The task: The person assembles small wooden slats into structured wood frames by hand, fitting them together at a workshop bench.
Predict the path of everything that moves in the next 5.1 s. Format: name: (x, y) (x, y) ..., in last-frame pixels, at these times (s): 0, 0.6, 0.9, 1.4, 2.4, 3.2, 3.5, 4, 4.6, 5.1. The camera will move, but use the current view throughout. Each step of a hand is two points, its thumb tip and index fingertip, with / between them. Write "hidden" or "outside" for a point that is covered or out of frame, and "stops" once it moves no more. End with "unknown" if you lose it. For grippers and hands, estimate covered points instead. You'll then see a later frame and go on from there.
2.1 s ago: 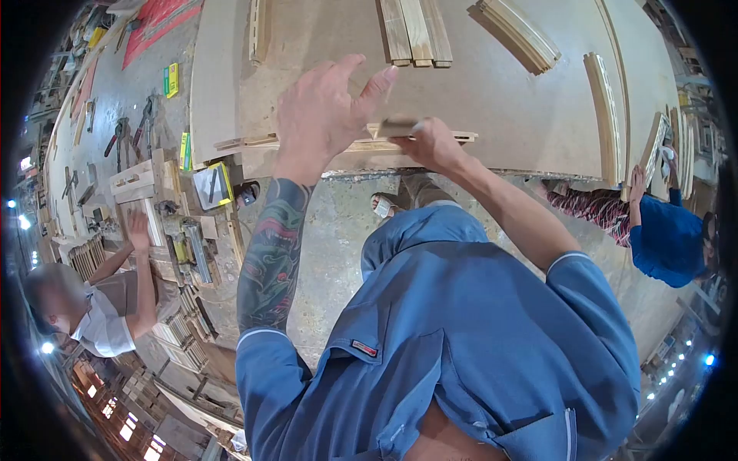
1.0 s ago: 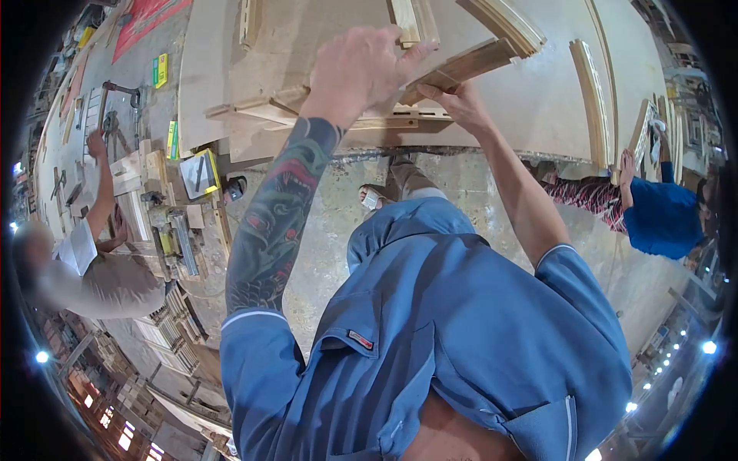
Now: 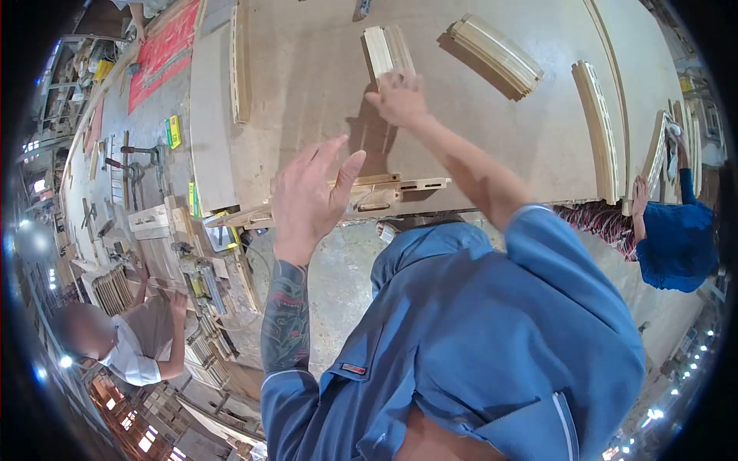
slotted wooden rail: (363, 192) (363, 192) (363, 192) (363, 192) (363, 192) (287, 159) (256, 78) (210, 24) (205, 28) (205, 28)
slotted wooden rail: (598, 129) (598, 129) (598, 129) (598, 129) (598, 129) (598, 129) (598, 129) (598, 129) (590, 120) (447, 149)
slotted wooden rail: (607, 127) (607, 127) (607, 127) (607, 127) (607, 127) (607, 127) (607, 127) (607, 127) (598, 120) (443, 139)
wooden slat: hidden hidden hidden hidden hidden (284, 213) (265, 109) hidden hidden hidden
wooden slat: (378, 201) hidden hidden hidden hidden (316, 197) (283, 89) hidden hidden hidden
wooden slat: (378, 54) (443, 152) (437, 162) (436, 190) (424, 192) (332, 185) (298, 74) hidden hidden hidden
wooden slat: (399, 50) (399, 50) (399, 50) (399, 50) (454, 191) (325, 179) (278, 58) hidden hidden hidden
left hand: (360, 155)/(343, 138) (381, 166)/(363, 144) (426, 164)/(411, 144) (443, 178)/(411, 145) (440, 185)/(423, 158) (299, 237)/(324, 223) (301, 114)/(314, 107) (252, 54)/(264, 57) (430, 150)/(423, 144) (407, 161)/(403, 139)
right hand: (377, 99)/(383, 74) (419, 174)/(419, 162) (419, 181)/(420, 168) (427, 184)/(415, 172) (444, 186)/(441, 176) (402, 126)/(398, 103) (421, 152)/(426, 130) (418, 158)/(424, 136) (599, 181)/(608, 180) (457, 202)/(457, 191)

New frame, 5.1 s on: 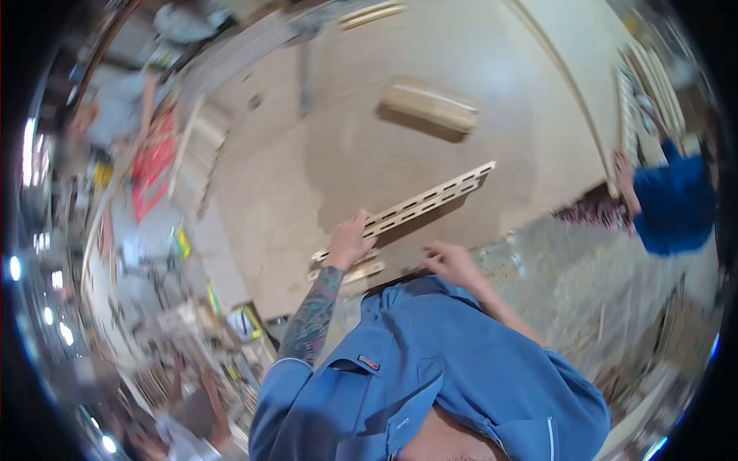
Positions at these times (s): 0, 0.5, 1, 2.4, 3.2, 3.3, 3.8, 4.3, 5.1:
slotted wooden rail: (409, 214) (227, 199) (341, 275) stops
slotted wooden rail: (406, 205) (247, 183) (245, 198) stops
wooden slat: hidden hidden hidden hidden (293, 186) (272, 202) (277, 210) (274, 267) hidden
wooden slat: hidden hidden hidden hidden (367, 151) (387, 144) (388, 158) stops
tied bundle of slats: (430, 105) (430, 105) (430, 105) (345, 172) hidden hidden hidden hidden hidden
left hand: (375, 238)/(367, 220) (236, 236)/(222, 233) (304, 300)/(300, 288) (327, 182)/(324, 186) (304, 205)/(285, 204) (286, 211)/(273, 212) (275, 224)/(269, 217) (217, 308)/(217, 299) (246, 289)/(240, 276)
right hand: (424, 263)/(425, 251) (357, 282)/(359, 262) (394, 257)/(382, 244) (353, 170)/(370, 165) (365, 171)/(384, 161) (388, 158)/(407, 150) (348, 195)/(362, 170) (276, 289)/(275, 280) (287, 243)/(280, 217)

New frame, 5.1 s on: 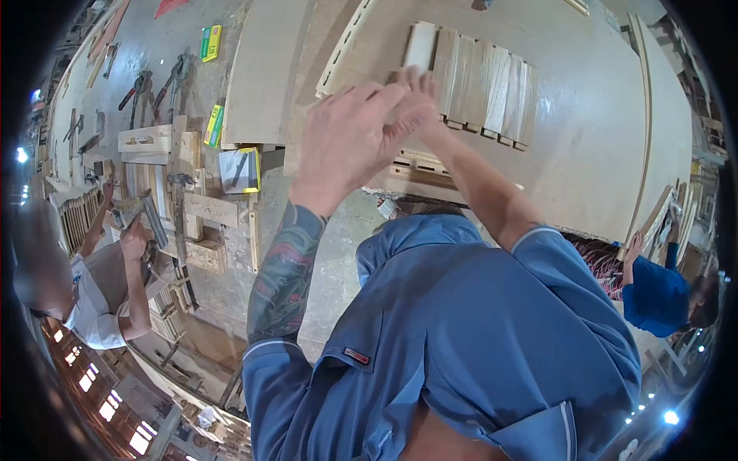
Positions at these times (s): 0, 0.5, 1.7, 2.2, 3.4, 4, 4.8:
pale wooden slat: (419, 52) (430, 76) hidden hidden hidden hidden (367, 175)
wooden slat: (444, 69) hidden (437, 60) (446, 124) (413, 173) hidden hidden
wooden slat: (461, 78) (461, 78) (461, 78) hidden (448, 79) (433, 165) hidden
wooden slat: (479, 84) (479, 84) (479, 84) (479, 84) (479, 84) (479, 84) (520, 106)
left hand: (423, 117)/(401, 93) (412, 90)/(396, 65) (438, 146)/(392, 111) (425, 130)/(391, 118) (433, 138)/(398, 107) (461, 135)/(423, 97) (516, 166)/(478, 137)
right hand: (385, 101)/(400, 70) (399, 129)/(399, 121) (411, 104)/(420, 80) (419, 139)/(420, 124) (443, 131)/(445, 124) (431, 176)/(435, 165) (485, 145)/(482, 136)

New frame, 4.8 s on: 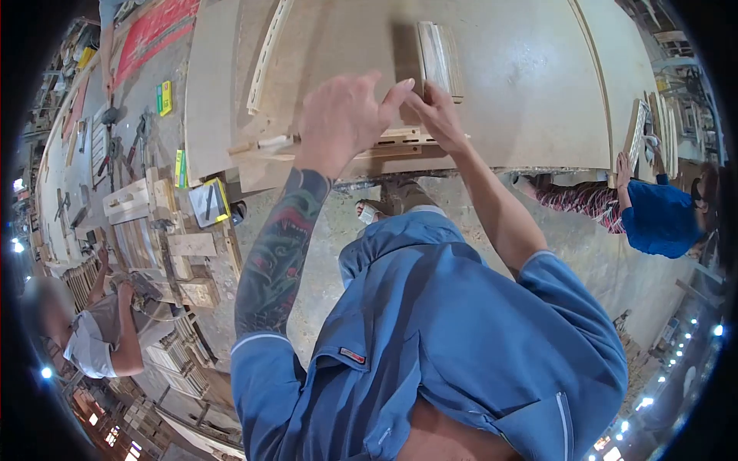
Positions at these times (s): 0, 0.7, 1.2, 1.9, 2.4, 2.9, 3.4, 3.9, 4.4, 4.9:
wooden slat: (431, 58) (403, 138) hidden hidden hidden hidden hidden hidden hidden hidden
pale wooden slat: (399, 58) (399, 58) (399, 58) (399, 58) (399, 58) (399, 58) (399, 58) (399, 58) (399, 58) (440, 72)
pale wooden slat: (433, 59) (433, 59) (420, 60) (443, 100) (416, 134) (378, 129) (408, 103) (414, 97) (411, 107) (386, 129)
left hand: (407, 88)/(373, 84) (426, 81)/(395, 76) (438, 89)/(398, 77) (425, 80)/(402, 81) (432, 81)/(408, 79) (372, 74)/(355, 87) (373, 78)/(354, 100) (374, 78)/(357, 90) stops
right hand: (404, 101)/(401, 95) (403, 139)/(396, 126) (425, 103)/(435, 80) (418, 134)/(416, 127) (418, 146)/(416, 138) (389, 132)/(388, 130) (418, 88)/(417, 75) (434, 78)/(416, 60) (436, 80)/(413, 67) (403, 131)/(392, 120)

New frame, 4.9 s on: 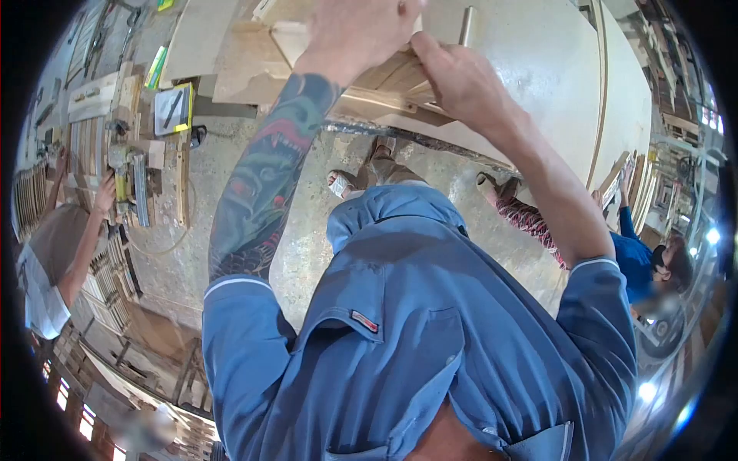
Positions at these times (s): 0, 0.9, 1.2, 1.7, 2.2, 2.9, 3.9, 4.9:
slotted wooden rail: (375, 97) (375, 97) (375, 97) (375, 97) (375, 97) (375, 97) outside outside
wooden slat: (255, 40) (255, 40) (255, 40) (255, 40) (255, 40) (255, 40) (249, 64) hidden
pale wooden slat: (289, 40) (289, 40) (289, 40) (289, 40) (289, 40) (289, 40) (274, 56) hidden
wooden slat: hidden hidden hidden hidden hidden (369, 53) (297, 45) hidden
wooden slat: hidden hidden hidden hidden hidden (398, 59) (321, 38) hidden
pale wooden slat: (452, 32) (523, 91) (482, 90) (484, 99) (511, 102) (509, 100) (397, 11) hidden
pale wooden slat: (404, 67) hidden hidden hidden hidden hidden (373, 19) hidden
wooden slat: (468, 25) (468, 25) (468, 25) (468, 25) (479, 37) (497, 110) (417, 3) hidden
left hand: (427, 4)/(395, 16) (537, 67)/(510, 48) (487, 109)/(470, 76) (508, 106)/(509, 92) (498, 108)/(498, 98) (497, 103)/(491, 91) (332, 57)/(352, 57) (311, 71)/(309, 75)
right hand: (428, 70)/(420, 55) (477, 87)/(472, 79) (452, 106)/(451, 97) (446, 110)/(450, 103) (476, 56)/(488, 55) (473, 116)/(470, 106) (460, 89)/(471, 75) (452, 117)/(470, 102)

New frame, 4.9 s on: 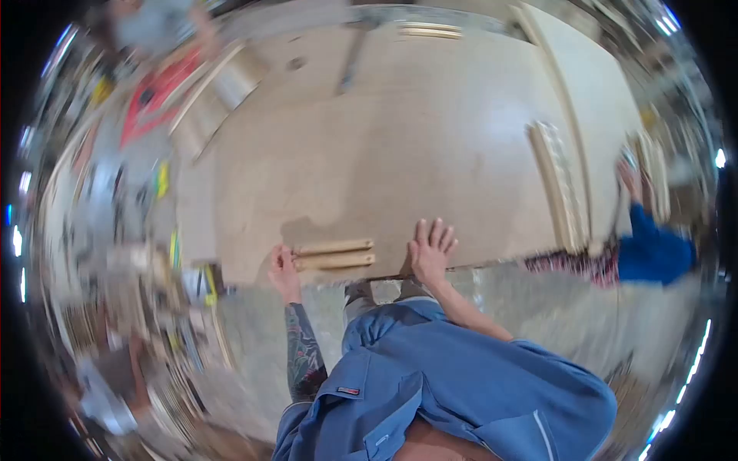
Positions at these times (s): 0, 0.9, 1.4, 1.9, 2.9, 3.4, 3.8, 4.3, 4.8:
left hand: (282, 250)/(284, 251) outside unknown
right hand: (412, 244)/(423, 222) (397, 398)/(395, 392) (348, 436)/(346, 430) outside outside outside outside outside outside

